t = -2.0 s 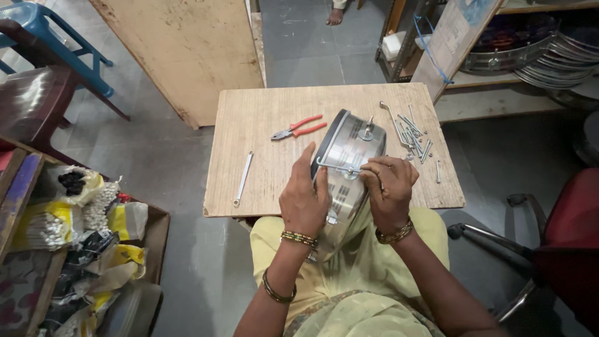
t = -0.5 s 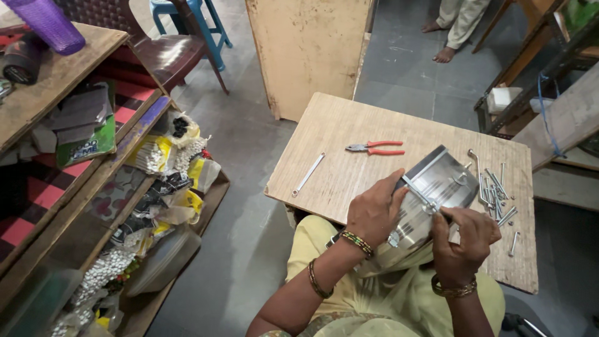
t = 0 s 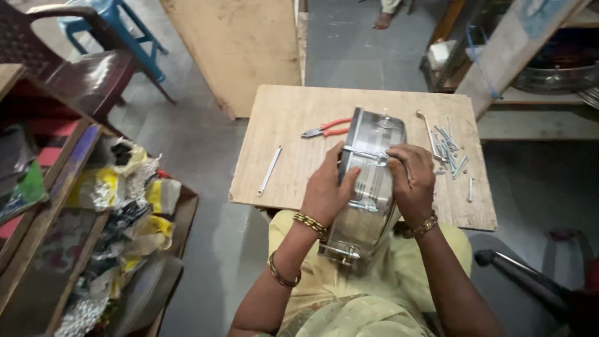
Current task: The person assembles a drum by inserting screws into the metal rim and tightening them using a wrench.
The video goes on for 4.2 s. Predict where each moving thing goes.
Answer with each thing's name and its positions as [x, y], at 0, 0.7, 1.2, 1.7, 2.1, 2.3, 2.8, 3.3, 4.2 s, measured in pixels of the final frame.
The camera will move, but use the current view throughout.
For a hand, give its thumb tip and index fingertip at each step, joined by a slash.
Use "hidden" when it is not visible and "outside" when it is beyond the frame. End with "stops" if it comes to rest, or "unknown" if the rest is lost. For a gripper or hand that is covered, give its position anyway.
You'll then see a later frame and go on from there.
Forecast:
steel drum with red head: [365, 185] [370, 185] [372, 187] [372, 191] [371, 189] [371, 191] [372, 192] [372, 193] [372, 197]
hooked metal tension bolt: [365, 154] [369, 160] [373, 159] [376, 166] [374, 166] [375, 167] [374, 169] [375, 172] [375, 174]
left hand: [356, 170]/[341, 142] [361, 173]/[346, 144] [361, 174]/[348, 146] [363, 183]/[348, 155] [361, 182]/[347, 157] [361, 184]/[348, 157] [362, 188]/[348, 161] stops
right hand: [391, 160]/[391, 153] [393, 158]/[395, 152] [405, 140]/[404, 134] [400, 173]/[400, 164] [399, 173]/[398, 166] [401, 174]/[401, 166] [404, 169]/[398, 166] [422, 179]/[398, 170] [420, 184]/[402, 168]

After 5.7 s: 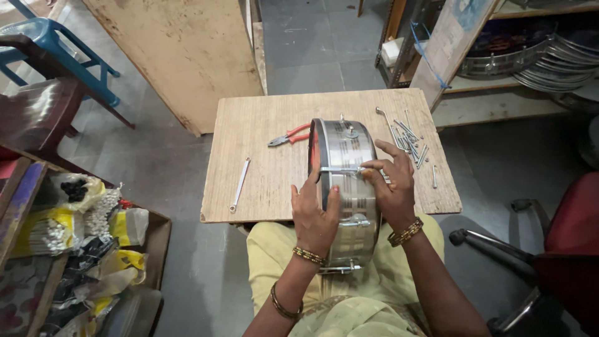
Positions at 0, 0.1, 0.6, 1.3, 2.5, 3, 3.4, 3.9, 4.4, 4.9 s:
steel drum with red head: [344, 192] [346, 193] [345, 189] [343, 193] [331, 186] [331, 188] [324, 188] [340, 185] [348, 204] [347, 205]
hooked metal tension bolt: [343, 169] [344, 171] [349, 174] [350, 177] [351, 172] [350, 176] [342, 173] [351, 184] [358, 194] [348, 215]
left hand: [334, 190]/[318, 166] [336, 190]/[318, 167] [339, 192]/[321, 169] [335, 200]/[316, 174] [352, 197]/[332, 171] [347, 199]/[327, 175] [342, 197]/[322, 174] [348, 164]/[321, 138] [330, 181]/[311, 148] [325, 193]/[312, 161]
right hand: [365, 173]/[366, 166] [365, 176]/[366, 166] [369, 179]/[370, 168] [372, 184]/[374, 175] unknown

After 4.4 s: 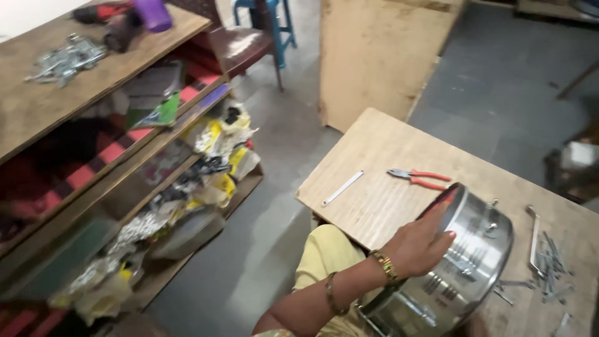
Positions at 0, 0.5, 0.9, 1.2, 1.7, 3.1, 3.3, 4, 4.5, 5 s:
steel drum with red head: [447, 267] [447, 267] [463, 256] [463, 253] [442, 243] [483, 225] [471, 224] [475, 228] [473, 233] [468, 230]
hooked metal tension bolt: [465, 265] [442, 278] [421, 297] [397, 302] [386, 294] [446, 278] [436, 276] [438, 277] stops
hooked metal tension bolt: [563, 325] [563, 325] [563, 325] [563, 325] [563, 325] [563, 325] [558, 317] outside [521, 257] [493, 237]
left hand: [454, 236]/[450, 195] [444, 243]/[447, 207] [432, 254]/[431, 224] [415, 252]/[418, 223] [409, 246]/[408, 220] [449, 223]/[442, 199] [437, 223]/[431, 197] [440, 226]/[437, 199] [445, 228]/[446, 200] [448, 229]/[447, 201]
right hand: [475, 259]/[466, 256] [466, 263]/[454, 259] [466, 251]/[453, 247] [470, 244]/[457, 239] [477, 259]/[464, 253] [532, 324]/[535, 322] [542, 328]/[553, 334] [594, 323]/outside [530, 269]/[545, 253] [497, 249]/[495, 231]

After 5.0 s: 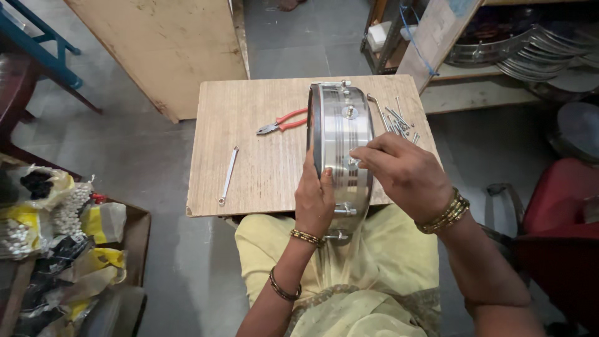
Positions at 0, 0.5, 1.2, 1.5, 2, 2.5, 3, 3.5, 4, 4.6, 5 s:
hooked metal tension bolt: [357, 159] [349, 146] [348, 164] [342, 165] stops
left hand: [327, 169]/[312, 145] [327, 169]/[314, 145] [329, 170]/[313, 146] [330, 171]/[314, 147] [332, 172]/[312, 145] [332, 173]/[310, 145] [334, 171]/[309, 141] [333, 172]/[313, 148] [331, 173]/[308, 145] [332, 175]/[292, 151] [334, 173]/[298, 147]
right hand: [365, 166]/[356, 153] [356, 149]/[348, 139] [369, 169]/[374, 159] [361, 168]/[365, 159] [361, 165]/[366, 155] [361, 166]/[366, 158] [367, 162]/[367, 157] [361, 164]/[367, 155] stops

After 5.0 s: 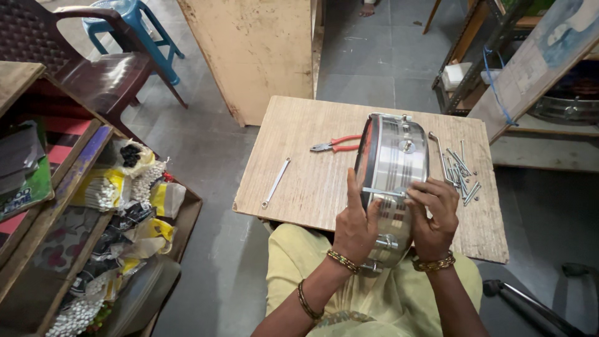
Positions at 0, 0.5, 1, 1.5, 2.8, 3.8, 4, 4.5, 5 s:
hooked metal tension bolt: [387, 243] [384, 239] [385, 238] [385, 238] [378, 240] [369, 236] [367, 237] [367, 235] [373, 241]
left hand: [376, 200]/[347, 168] [373, 197]/[353, 166] [375, 196]/[352, 166] [373, 197]/[352, 167] [382, 184]/[367, 176] [367, 181]/[371, 174] [366, 180]/[371, 171] [366, 182]/[371, 175] [380, 190]/[372, 170]
right hand: [405, 198]/[410, 191] [404, 200]/[412, 186] [408, 199]/[411, 191] [405, 199]/[411, 188] [400, 201]/[406, 194] [406, 202]/[411, 194] [405, 206]/[411, 199] [409, 208]/[417, 200] [407, 209]/[416, 201]

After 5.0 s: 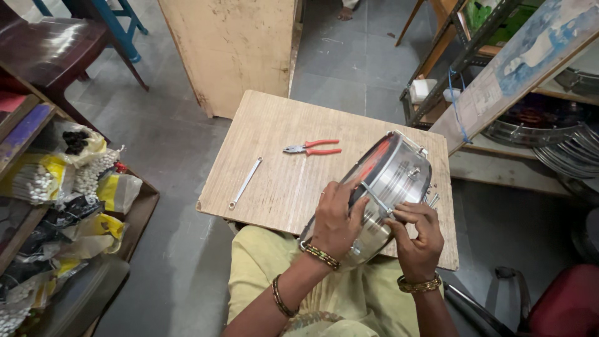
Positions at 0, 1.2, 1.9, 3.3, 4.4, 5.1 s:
hooked metal tension bolt: [354, 250] hidden hidden [368, 234] [366, 234] [363, 242]
hooked metal tension bolt: [377, 198] [385, 200] [388, 199] [375, 183] [371, 183] [373, 192]
left hand: [364, 200]/[359, 178] [372, 197]/[372, 175] [376, 194]/[371, 174] [361, 200]/[352, 169] [359, 202]/[348, 169] [357, 211]/[346, 177]
right hand: [388, 219]/[397, 212] [393, 217]/[399, 216] [396, 216]/[404, 211] [394, 190]/[396, 185] [391, 192]/[394, 186] [394, 197]/[395, 194]

